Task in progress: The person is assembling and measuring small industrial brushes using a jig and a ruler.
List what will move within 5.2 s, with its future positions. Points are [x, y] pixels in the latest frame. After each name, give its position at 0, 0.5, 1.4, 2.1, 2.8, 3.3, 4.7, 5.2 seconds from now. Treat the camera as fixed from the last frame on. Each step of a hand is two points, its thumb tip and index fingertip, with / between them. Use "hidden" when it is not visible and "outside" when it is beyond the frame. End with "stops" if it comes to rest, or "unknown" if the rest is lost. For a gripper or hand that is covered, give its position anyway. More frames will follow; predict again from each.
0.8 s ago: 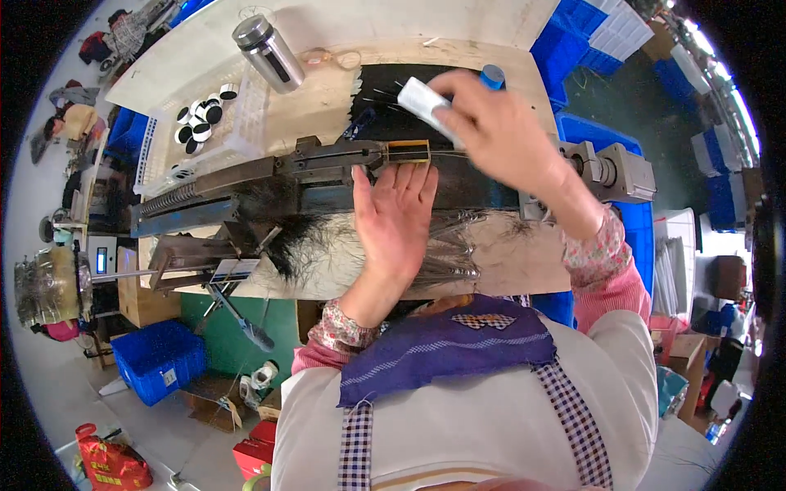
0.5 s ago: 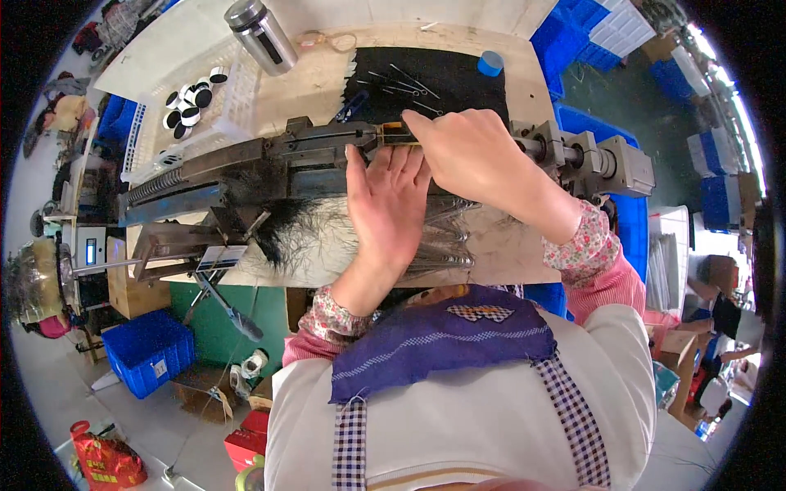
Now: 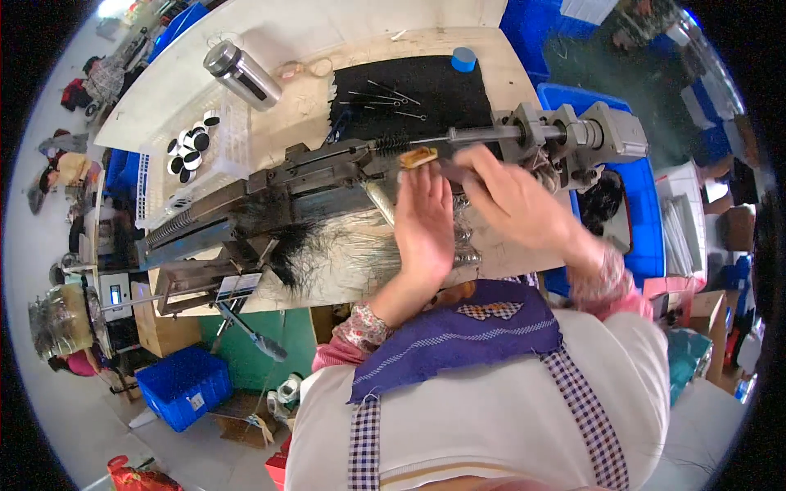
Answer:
flat metal ruler plate: [454, 171] [450, 141] hidden [222, 268] [402, 163] [394, 182] [531, 148] hidden
small yellow channel block: [418, 157] [440, 172] stops
white and blue bristle clip: [238, 286] [238, 286] [238, 286] [208, 297] [358, 211] [307, 198] stops
sliding jig clamp with silver handle: [359, 166] [359, 166] [326, 174] [346, 161] [362, 152] [349, 155] [305, 170] [305, 170]
left hand: [397, 178]/[417, 158] [349, 221]/[362, 217] [271, 289]/[277, 280] [257, 288]/[256, 272] [274, 345]/[253, 343] [269, 339]/[239, 346] [429, 186]/[431, 189] [377, 160]/[377, 156]
right hand: [471, 191]/[463, 170] [463, 143]/[457, 133] [310, 154]/[289, 144] [229, 258]/[220, 253] [387, 176]/[391, 174] [357, 158]/[352, 165] [495, 150]/[494, 141] [408, 150]/[410, 142]

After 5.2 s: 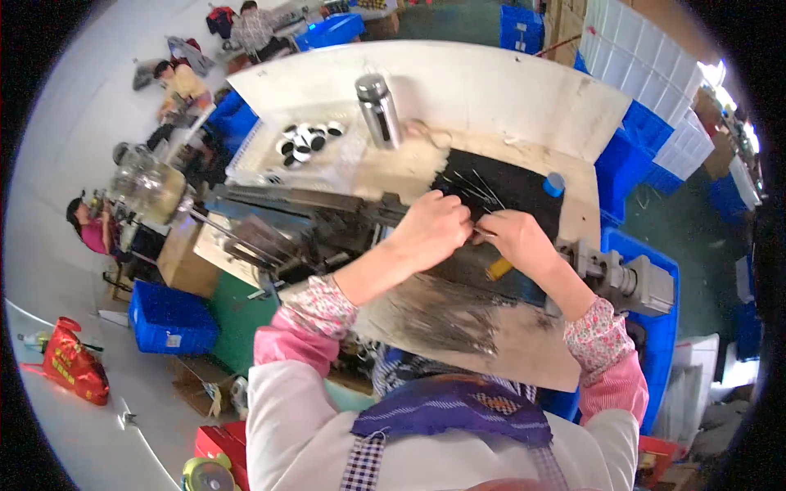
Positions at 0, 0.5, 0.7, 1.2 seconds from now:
sliding jig clamp with silver handle: [391, 211] [417, 237] [411, 230] [414, 237]
left hand: [457, 234]/[458, 230] [411, 257]/[423, 278] [377, 223]/[389, 247] [448, 276]/[435, 270]
right hand: [483, 237]/[487, 232] [464, 229]/[459, 224] [459, 229]/[462, 230] [462, 234]/[451, 221]

